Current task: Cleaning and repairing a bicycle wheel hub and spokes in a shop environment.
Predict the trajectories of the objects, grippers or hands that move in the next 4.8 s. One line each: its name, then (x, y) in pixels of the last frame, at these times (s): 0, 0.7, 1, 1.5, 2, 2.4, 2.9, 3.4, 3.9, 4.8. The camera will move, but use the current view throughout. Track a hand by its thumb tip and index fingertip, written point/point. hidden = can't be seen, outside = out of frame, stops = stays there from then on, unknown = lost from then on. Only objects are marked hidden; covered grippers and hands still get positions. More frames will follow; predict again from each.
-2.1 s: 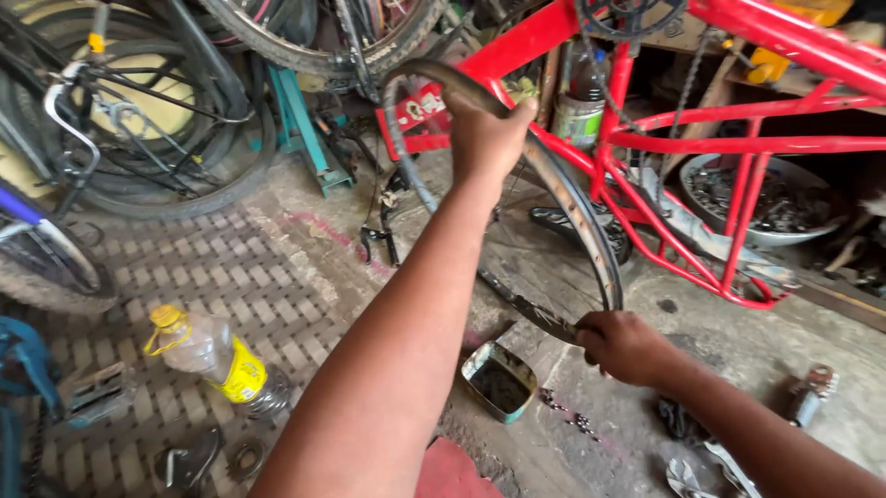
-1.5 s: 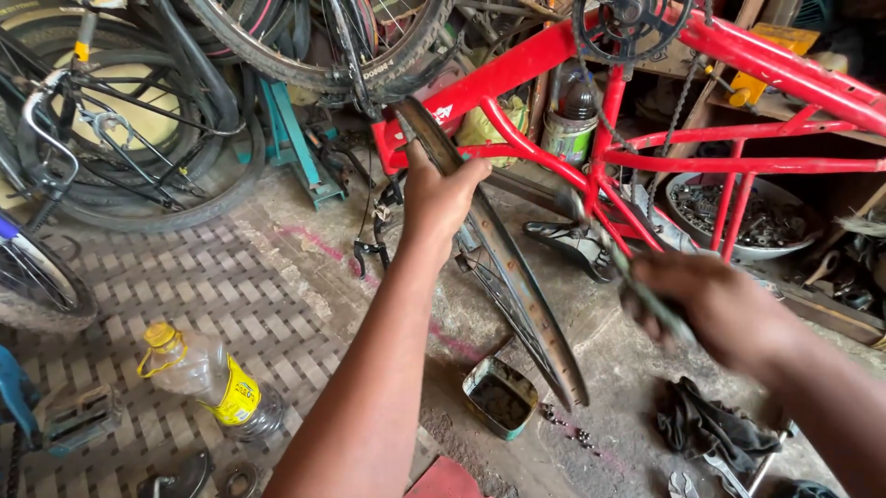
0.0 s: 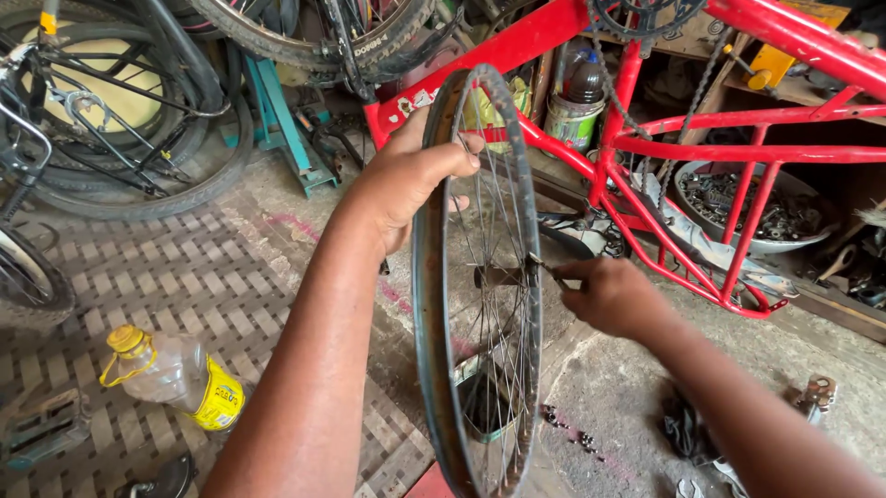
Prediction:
spoked bicycle wheel without tire: (487, 278) (483, 277) (468, 278) (472, 278) (469, 279) (468, 281) (467, 283) stops
dirty white toothbrush: (559, 274) (539, 283) (528, 307) (531, 306) (532, 324) (536, 323) (561, 294) (527, 326) (524, 309) (536, 319)
left hand: (470, 159)/(467, 114) (452, 157)/(445, 114) (417, 157)/(422, 127) (416, 166)/(421, 117) (400, 171)/(406, 115) (397, 173)/(402, 119) (392, 178)/(398, 121) (379, 183)/(387, 129) (378, 183)/(385, 132) (377, 175)/(384, 141)
right hand: (568, 290)/(559, 266) (548, 304)/(539, 280) (540, 328)/(532, 295) (544, 335)/(539, 301) (544, 340)/(537, 325) (550, 345)/(542, 335) (570, 318)/(562, 309) (530, 340)/(525, 330) (533, 333)/(529, 321) (541, 339)/(537, 327)

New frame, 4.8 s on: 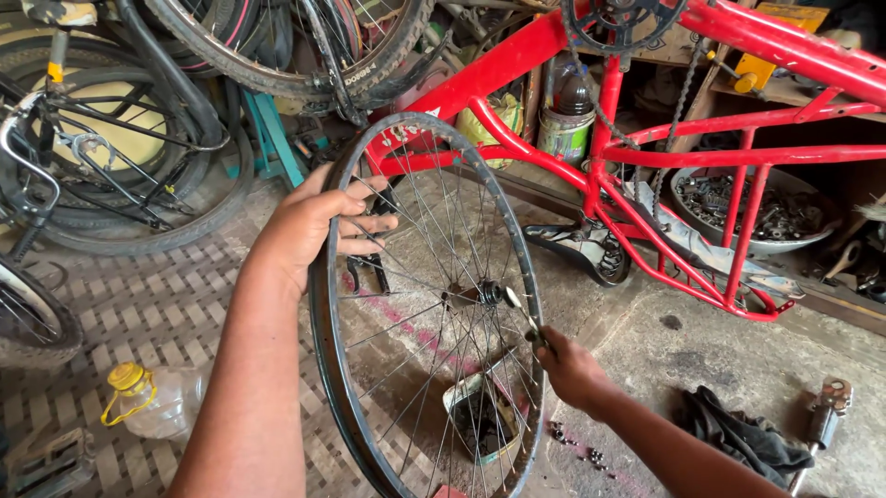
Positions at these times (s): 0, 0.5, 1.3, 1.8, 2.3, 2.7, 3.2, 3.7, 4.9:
spoked bicycle wheel without tire: (448, 299) (451, 297) (459, 288) (467, 295) (469, 307) (483, 288) (434, 289) (423, 288) (449, 291)
dirty white toothbrush: (532, 326) (526, 321) (532, 325) (580, 264) (538, 272) (567, 233) (484, 240) (500, 310) (500, 319)
left hand: (359, 196)/(367, 163) (357, 200)/(370, 161) (386, 181)/(392, 144) (375, 207)/(387, 159) (393, 166)/(367, 178) (406, 159)/(381, 165) (404, 128)/(383, 133) (352, 129)/(332, 126) (418, 121)/(399, 115)
right hand: (536, 347)/(533, 335) (537, 343)/(536, 326) (545, 350)/(535, 311) (586, 291)/(584, 280) (534, 278)/(530, 279) (563, 245)/(560, 239) (495, 260)/(500, 254) (502, 313)/(508, 308) (510, 318)/(518, 309)

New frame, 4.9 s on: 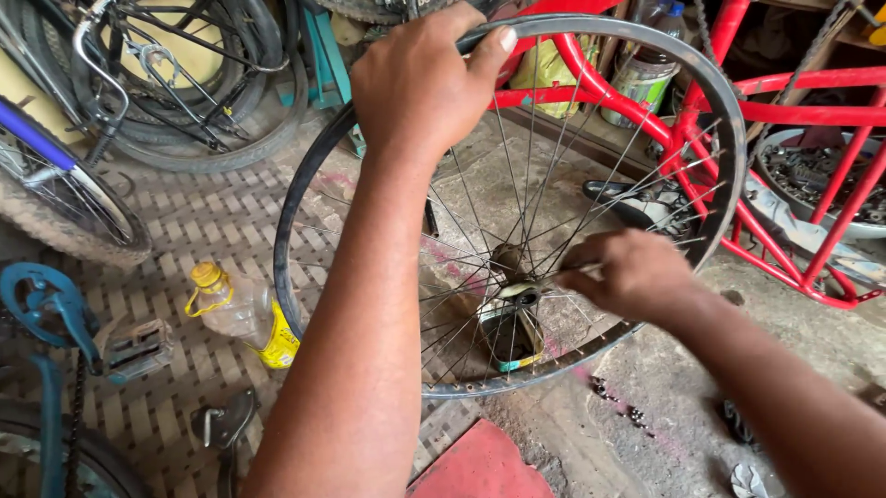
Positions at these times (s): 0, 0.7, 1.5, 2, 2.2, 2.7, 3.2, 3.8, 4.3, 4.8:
dirty white toothbrush: (554, 281) (579, 283) (613, 194) (578, 282) (552, 285) (586, 278) (584, 281) (579, 285) (567, 292) (584, 280)
left hand: (501, 33)/(477, 26) (478, 35)/(454, 26) (471, 45)/(438, 48) (475, 42)/(448, 35) (476, 40)/(449, 39) (479, 41)/(456, 28) (482, 40)/(459, 25) (494, 38)/(465, 38) (491, 39)/(467, 32) (487, 39)/(463, 28)
right hand: (567, 281)/(574, 272) (581, 287)/(587, 295) (620, 196)/(598, 208) (585, 286)/(586, 285) (562, 284)/(568, 283) (582, 281)/(589, 281) (593, 287)/(598, 274) (576, 288)/(580, 282) (572, 294)/(576, 288) (582, 289)/(589, 279)

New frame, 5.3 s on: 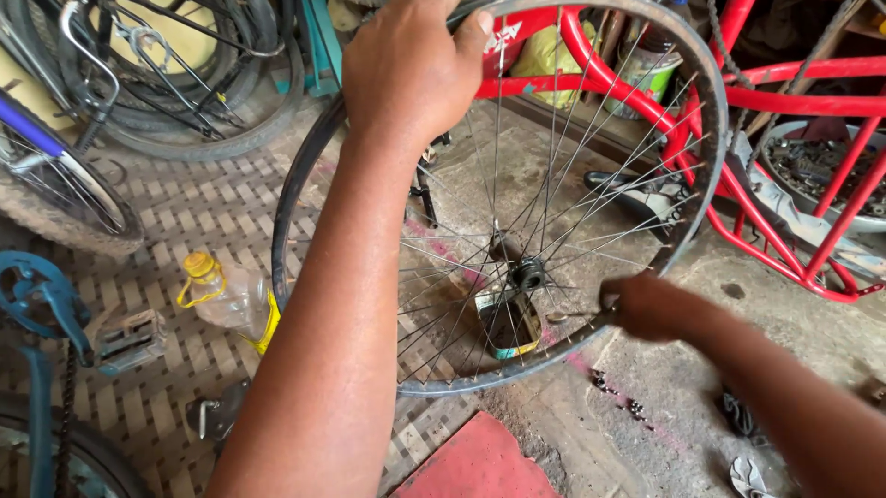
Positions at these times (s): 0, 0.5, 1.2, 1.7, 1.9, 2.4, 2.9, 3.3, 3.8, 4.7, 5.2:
spoked bicycle wheel without tire: (508, 225) (499, 200) (497, 207) (540, 244) (562, 248) (580, 251) (554, 249) (560, 248) (561, 247) (569, 243) (541, 249)
dirty white toothbrush: (591, 315) (534, 317) (581, 321) (630, 248) (624, 244) (615, 266) (586, 247) (585, 251) (578, 252) (598, 244) (660, 248)
left hand: (486, 16)/(461, 1) (504, 40)/(475, 29) (500, 32)/(477, 5) (551, 42)/(576, 3) (598, 51)/(639, 8) (641, 53)/(692, 19) (602, 47)/(640, 8) (604, 53)/(656, 10) (616, 48)/(661, 11) (600, 51)/outside (553, 45)/outside
right hand: (611, 314)/(605, 309) (552, 334)/(541, 331) (596, 331)/(592, 318) (664, 259)/(660, 241) (646, 251)/(634, 232) (629, 257)/(628, 257) (612, 236)/(609, 236) (596, 240)/(599, 236) (590, 250)/(601, 239) (613, 240)/(633, 226) (665, 263)/(641, 267)

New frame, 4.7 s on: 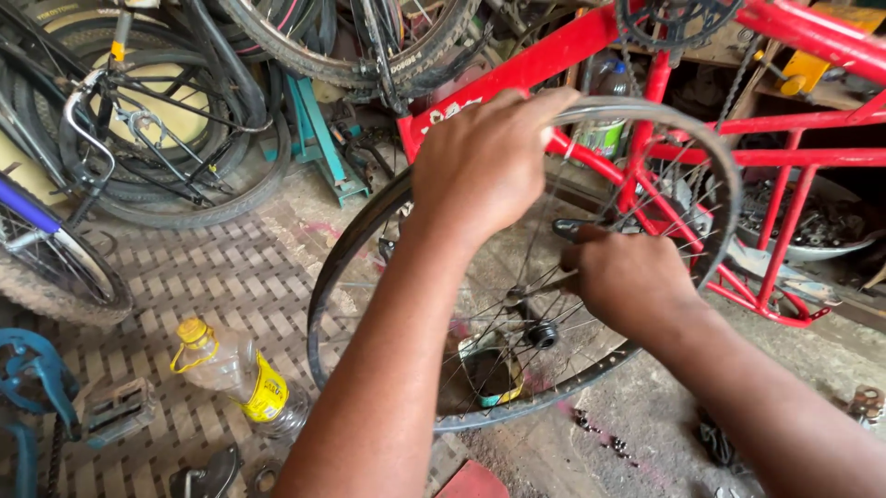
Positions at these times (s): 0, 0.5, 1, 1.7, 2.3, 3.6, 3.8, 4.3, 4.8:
spoked bicycle wheel without tire: (526, 288) (503, 294) (506, 293) (537, 299) (558, 305) (548, 303) stops
dirty white toothbrush: (556, 285) (618, 284) (630, 275) (655, 277) (612, 291) (594, 292) (577, 307) (593, 288) (591, 299)
left hand: (534, 135)/(568, 96) (496, 132)/(490, 89) (510, 129)/(496, 115) (474, 134)/(460, 122) (516, 138)/(504, 127) (498, 142)/(488, 122) stops
right hand: (568, 281)/(585, 267) (623, 297)/(605, 301) (637, 284)/(613, 290) (672, 279)/(683, 277) (617, 304)/(621, 292) (603, 289)/(608, 284) (595, 302)/(598, 298) (602, 291)/(605, 280) (607, 304)/(618, 294)

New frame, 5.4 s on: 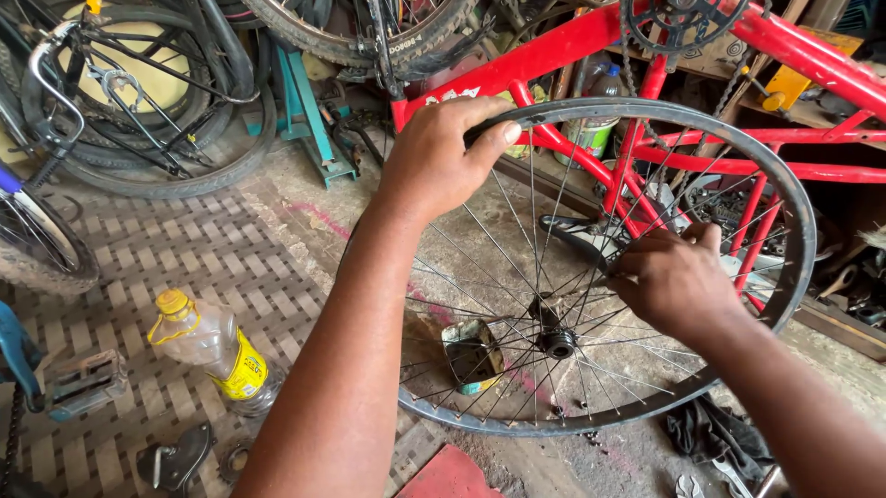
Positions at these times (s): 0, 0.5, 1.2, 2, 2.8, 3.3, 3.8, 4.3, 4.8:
spoked bicycle wheel without tire: (561, 296) (562, 300) (543, 296) (503, 279) (504, 272) (510, 266) (509, 270) stops
dirty white toothbrush: (595, 285) (597, 297) (676, 255) (616, 297) (563, 278) (553, 278) (557, 288) (558, 296) (548, 286)
left hand: (515, 128)/(504, 105) (518, 131)/(505, 106) (459, 127)/(443, 128) (497, 119)/(470, 111) (491, 107)/(465, 97) (493, 101)/(469, 93) (491, 108)/(468, 102) (483, 111)/(463, 96) (482, 114)/(462, 97)
right hand: (609, 297)/(613, 289) (612, 299)/(617, 287) (672, 272)/(649, 279) (640, 308)/(643, 297) (573, 281)/(584, 274) (571, 277)/(583, 277) (573, 284)/(581, 277) (573, 297)/(574, 289) (565, 291)/(573, 287)

